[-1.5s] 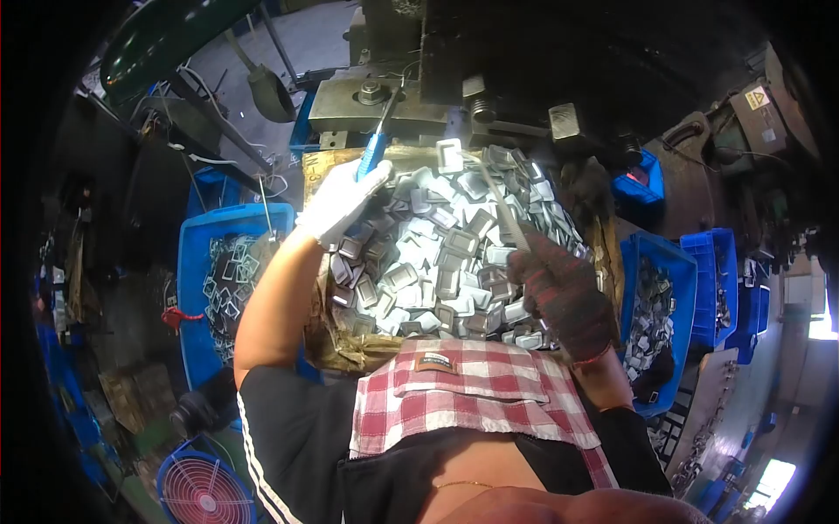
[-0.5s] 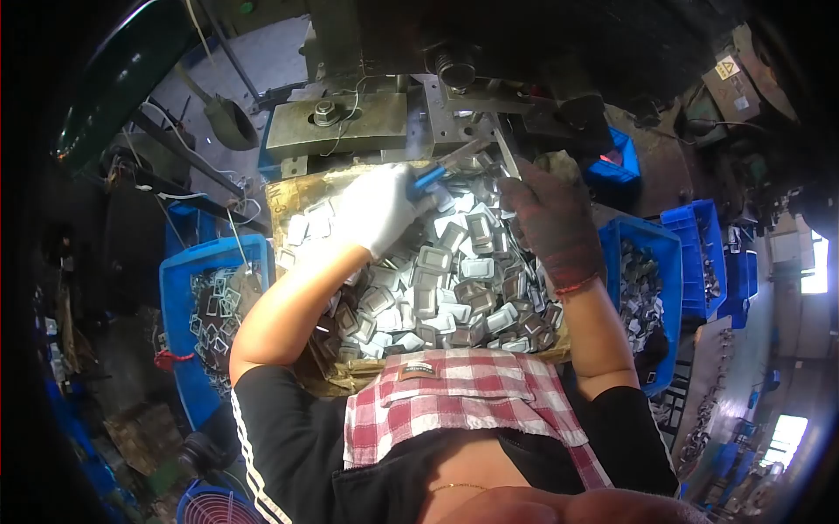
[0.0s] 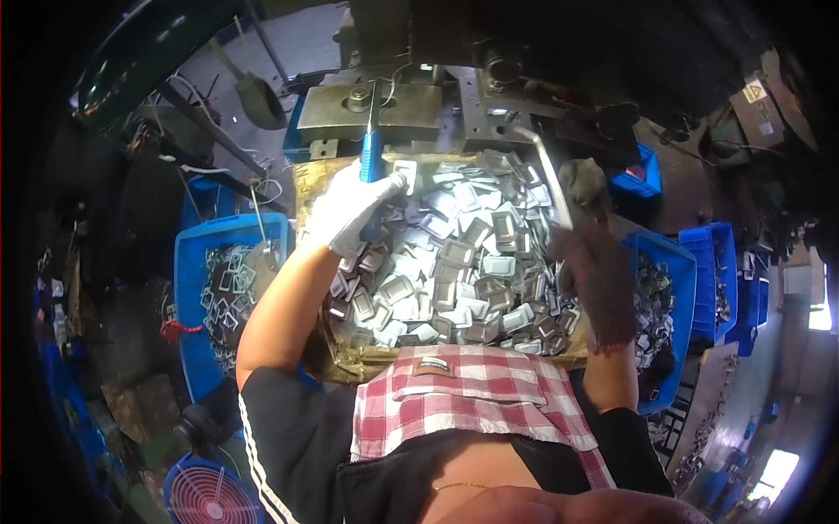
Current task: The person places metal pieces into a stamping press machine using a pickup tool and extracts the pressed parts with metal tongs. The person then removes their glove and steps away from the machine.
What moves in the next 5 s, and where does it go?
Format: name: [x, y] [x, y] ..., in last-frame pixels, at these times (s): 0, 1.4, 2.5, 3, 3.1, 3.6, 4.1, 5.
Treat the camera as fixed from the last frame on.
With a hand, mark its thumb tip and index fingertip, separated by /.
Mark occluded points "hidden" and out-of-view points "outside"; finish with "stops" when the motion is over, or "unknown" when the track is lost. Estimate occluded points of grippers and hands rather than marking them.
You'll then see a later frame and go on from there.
blue-handled pickup tool: [371, 139] [446, 128] [348, 149] [360, 150] [361, 150] [386, 133] [444, 110] [445, 174]
metal tongs: [552, 181] [550, 159] [477, 223] [463, 227] [465, 227] [479, 228] [558, 187] [543, 153]
rectangular metal piece: hidden hidden [397, 180] [399, 181] [401, 183] [411, 179] [521, 138] [500, 112]
left hand: [401, 181]/[396, 180] [437, 149]/[419, 143] [396, 181]/[395, 179] [396, 185]/[395, 181] [394, 188]/[395, 180] [411, 182]/[407, 154] [426, 126]/[406, 115] [415, 184]/[408, 178]
right hand: [553, 238]/[553, 216] [554, 188]/[552, 176] [504, 280]/[496, 253] [488, 287]/[484, 256] [492, 288]/[487, 259] [498, 290]/[502, 258] [563, 246]/[561, 221] [551, 206]/[546, 183]

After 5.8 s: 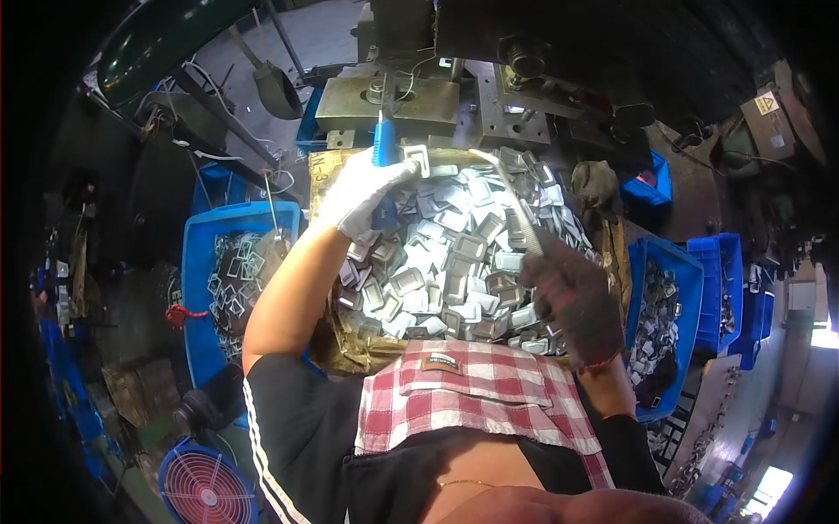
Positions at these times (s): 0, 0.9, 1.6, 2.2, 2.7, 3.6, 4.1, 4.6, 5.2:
blue-handled pickup tool: [384, 131] [424, 134] [459, 166] [390, 126] [397, 133] [425, 154] [414, 156] [395, 127] [390, 132]
metal tongs: [516, 203] [530, 216] [543, 150] [513, 208] [490, 216] [547, 153] [548, 156] [553, 185] [473, 221]
rectangular metal piece: [417, 161] [485, 163] hidden hidden hidden hidden hidden hidden hidden
rectangular metal piece: hidden hidden hidden [429, 161] [434, 160] [517, 110] [517, 109] hidden hidden
left hand: [415, 165]/[410, 166] [417, 155]/[398, 147] [443, 176]/[430, 163] [418, 162]/[414, 166] [430, 164]/[428, 170] [414, 169]/[396, 162] [403, 174]/[389, 164] [421, 166]/[419, 163] [413, 175]/[410, 161]
right hand: [536, 265]/[531, 240] [543, 272]/[541, 241] [546, 185]/[537, 176] [530, 263]/[526, 239] [507, 275]/[504, 246] [545, 190]/[550, 177] [551, 205]/[550, 190] [560, 244]/[559, 222] [494, 285]/[496, 249]

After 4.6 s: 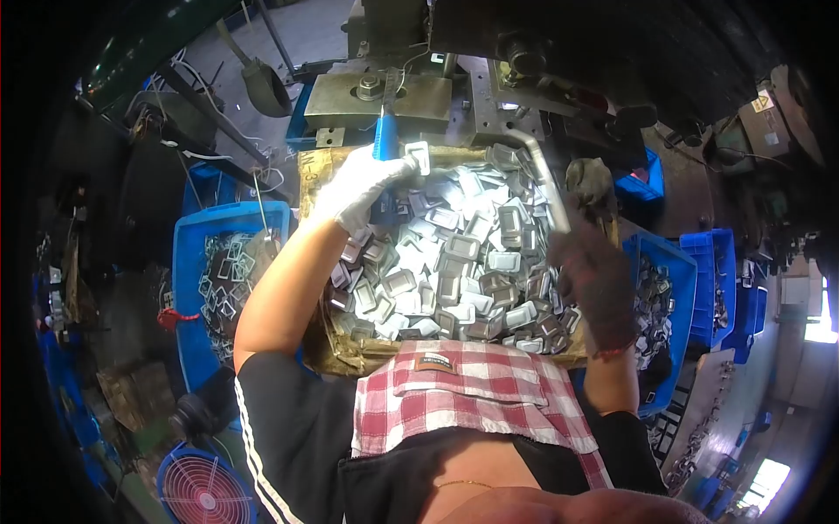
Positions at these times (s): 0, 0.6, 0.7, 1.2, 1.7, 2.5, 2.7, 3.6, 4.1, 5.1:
blue-handled pickup tool: [385, 124] [381, 130] [382, 130] [428, 125] [447, 140] [422, 170] [356, 124] [457, 99] [449, 193] [361, 130]
metal tongs: [548, 183] [466, 221] [467, 223] [549, 206] [548, 151] [568, 174] [502, 205] [575, 185] [546, 147] [473, 210]
rectangular metal piece: [417, 159] [408, 171] [408, 174] [507, 153] hidden hidden hidden hidden hidden hidden
rectangular metal piece: hidden hidden hidden hidden hidden hidden [387, 156] [541, 131] [510, 107] hidden
left hand: [413, 165]/[410, 161] [405, 173]/[401, 159] [408, 176]/[406, 164] [406, 144]/[390, 137] [417, 146]/[427, 138] [410, 184]/[406, 170] [386, 161]/[384, 157] [430, 119]/[420, 111] [429, 205]/[433, 182] [383, 166]/[384, 173]
right hand: [555, 244]/[553, 221] [488, 287]/[490, 249] [488, 291]/[492, 252] [558, 268]/[555, 238] [551, 185]/[551, 171] [569, 233]/[572, 206] [519, 267]/[516, 238] [578, 240]/[574, 218] [559, 182]/[556, 175] [503, 274]/[496, 243]

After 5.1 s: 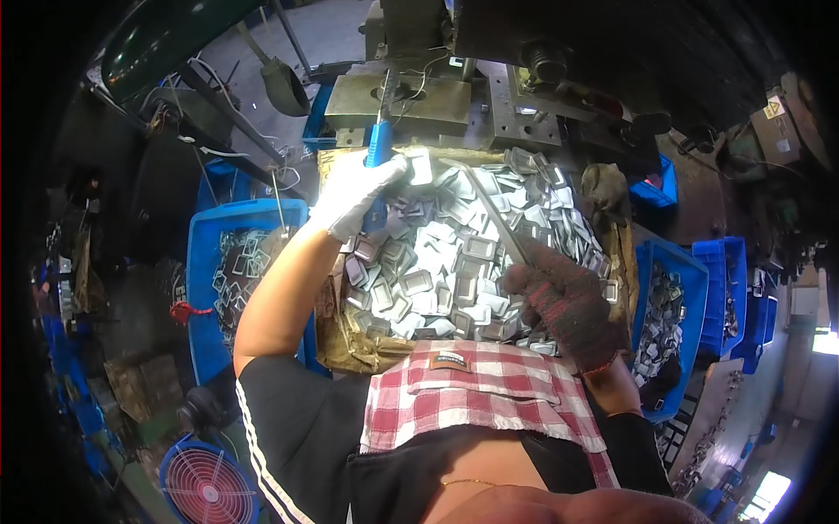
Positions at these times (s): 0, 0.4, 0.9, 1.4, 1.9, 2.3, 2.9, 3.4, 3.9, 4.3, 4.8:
blue-handled pickup tool: [381, 131] [386, 133] [436, 130] [471, 99] [425, 140] [410, 126] [424, 128] [481, 86] [463, 161] [389, 119] [407, 129]
metal tongs: [492, 212] [485, 217] [563, 209] [578, 160] [585, 158] [515, 212] [519, 224] [575, 163] [571, 155] [522, 208] [495, 213]
rectangular metal piece: [418, 165] [424, 167] [522, 155] hidden hidden hidden hidden hidden hidden hidden hidden
rectangular metal piece: hidden hidden hidden hidden hidden [440, 163] [466, 169] hidden hidden hidden hidden
rectangular metal piece: hidden hidden hidden hidden hidden hidden hidden hidden hidden [420, 144] [438, 158]
left hand: [403, 166]/[404, 174] [409, 166]/[408, 174] [424, 156]/[399, 144] [459, 121]/[442, 116] [447, 181]/[440, 175] [441, 168]/[439, 165] [437, 166]/[429, 163] [459, 109]/[443, 111] [458, 182]/[441, 172] [428, 145]/[409, 157] [437, 159]/[440, 164]
right hand: [520, 275]/[513, 245] [510, 281]/[505, 245] [578, 268]/[573, 243] [582, 199]/[579, 183] [583, 197]/[594, 170] [532, 274]/[531, 244] [532, 274]/[531, 245] [577, 204]/[577, 183] [573, 193]/[576, 168] [540, 263]/[535, 237] [519, 271]/[509, 242]

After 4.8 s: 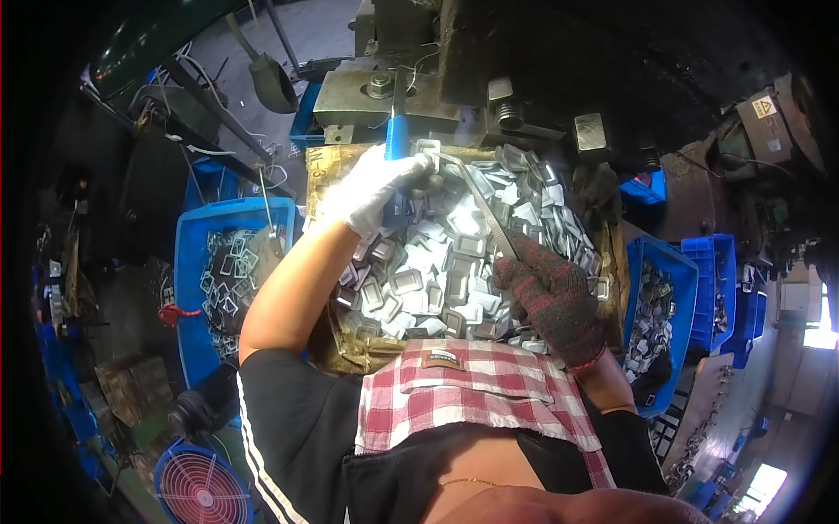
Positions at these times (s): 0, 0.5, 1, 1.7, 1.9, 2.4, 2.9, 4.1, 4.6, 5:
blue-handled pickup tool: [397, 126] [482, 112] [442, 156] [405, 119] [400, 123] [445, 121] [469, 145] [398, 118] [468, 107] [461, 145]
metal tongs: [486, 211] [576, 179] [550, 150] [499, 212] [491, 214] [558, 206] [563, 155] [489, 212] [573, 190] [551, 155]
rectangular metal piece: [429, 155] [539, 130] hidden hidden hidden hidden hidden hidden hidden hidden
rectangular metal piece: hidden hidden hidden [432, 158] [427, 163] [514, 151] hidden hidden hidden hidden
rectangular metal piece: hidden hidden hidden hidden hidden hidden hidden [424, 157] [543, 137] hidden
left hand: [428, 156]/[431, 161] [459, 124]/[440, 117] [430, 172]/[409, 165] [435, 162]/[427, 157] [432, 167]/[427, 161] [427, 144]/[410, 141] [457, 159]/[450, 144] [426, 160]/[424, 155] [441, 124]/[423, 125] [450, 161]/[432, 152]
right hand: [512, 269]/[501, 240] [584, 229]/[578, 211] [551, 186]/[549, 168] [521, 274]/[516, 245] [512, 273]/[509, 244] [565, 265]/[568, 240] [564, 186]/[566, 162] [512, 271]/[507, 241] [574, 244]/[576, 219] [553, 186]/[548, 180]

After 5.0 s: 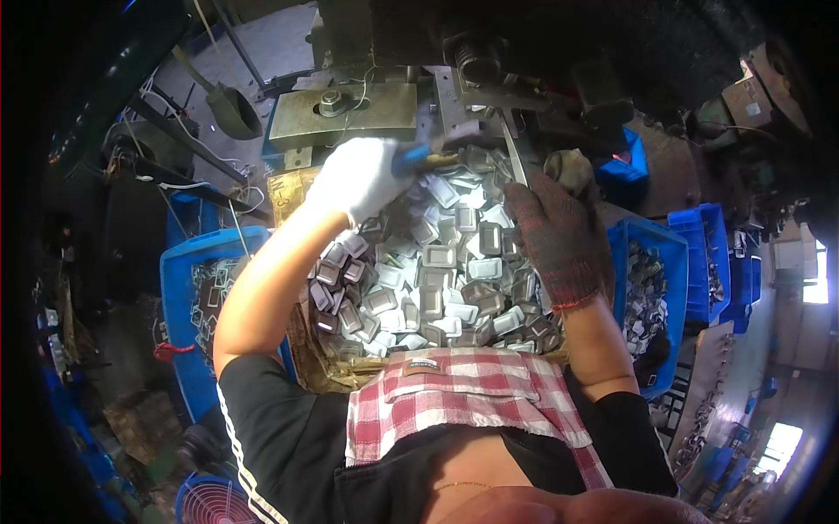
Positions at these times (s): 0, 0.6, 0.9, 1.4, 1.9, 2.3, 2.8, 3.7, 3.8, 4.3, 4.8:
blue-handled pickup tool: [419, 153] [358, 133] [363, 136] [378, 134] [426, 84] [433, 204] [365, 134] [419, 120] [434, 116] [434, 197] [356, 139]
metal tongs: [513, 153] [506, 190] [458, 221] [490, 226] [529, 156] [512, 149] [467, 220] [530, 193] [541, 179] [509, 149] [489, 206]
rectangular metal piece: hidden [392, 166] [395, 170] [430, 174] hidden hidden hidden hidden hidden hidden hidden
rectangular metal piece: hidden hidden hidden hidden hidden hidden [398, 165] [489, 144] [503, 128] hidden hidden
left hand: [410, 172]/[391, 164] [389, 174]/[381, 171] [396, 174]/[394, 171] [385, 166]/[366, 165] [403, 113]/[395, 112] [425, 221]/[419, 195] [399, 174]/[399, 169] [395, 143]/[379, 134] [408, 132]/[394, 126] [419, 215]/[406, 196] [392, 173]/[388, 173]
right hand: [518, 186]/[513, 179] [529, 260]/[521, 224] [486, 284]/[482, 255] [507, 276]/[503, 247] [531, 200]/[529, 177] [520, 192]/[519, 172] [490, 285]/[490, 253] [546, 248]/[543, 223] [549, 234]/[546, 209] [506, 187]/[507, 168] [517, 271]/[509, 233]

